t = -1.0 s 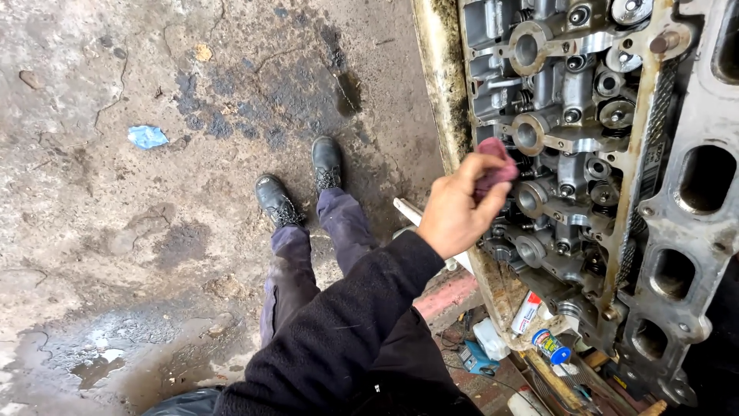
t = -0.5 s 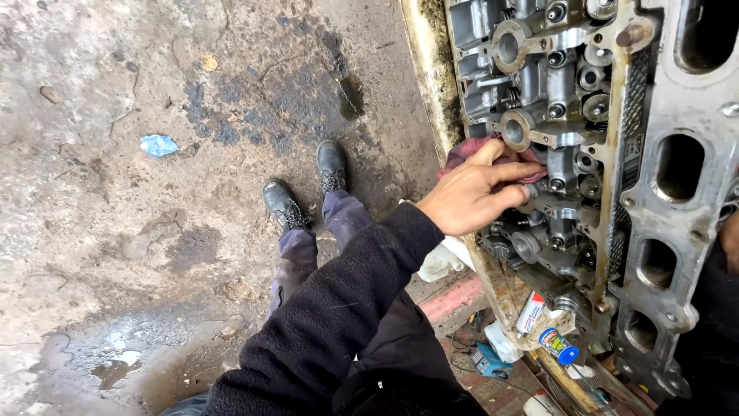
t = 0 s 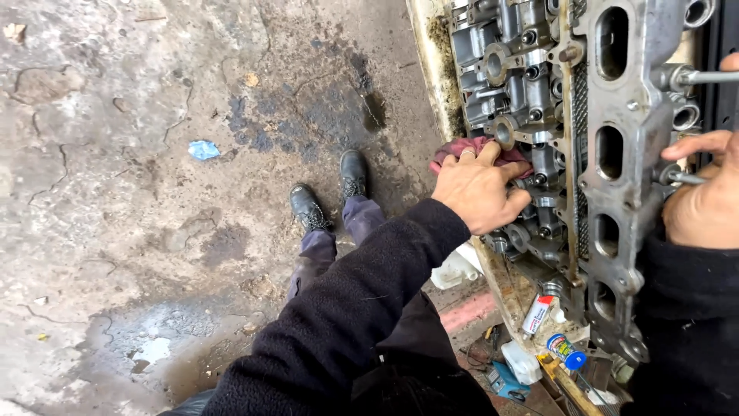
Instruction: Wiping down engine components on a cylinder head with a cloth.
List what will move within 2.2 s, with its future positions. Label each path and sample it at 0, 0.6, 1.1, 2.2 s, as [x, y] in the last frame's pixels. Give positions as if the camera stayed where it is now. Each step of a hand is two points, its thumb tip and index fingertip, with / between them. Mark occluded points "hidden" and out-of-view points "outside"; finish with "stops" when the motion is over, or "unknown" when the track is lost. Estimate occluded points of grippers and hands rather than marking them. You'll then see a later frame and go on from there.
pink-red cloth rag: [476, 158] [445, 163] [404, 225] [349, 207]
metal engine cylinder head: [572, 159] [580, 173] [575, 155] [569, 191]
left hand: [522, 197]/[522, 169] [473, 202]/[462, 177] [409, 246]/[410, 227] [351, 235]/[341, 228]
right hand: outside/[713, 114] outside [713, 122]/[668, 128] [716, 147]/[729, 111]

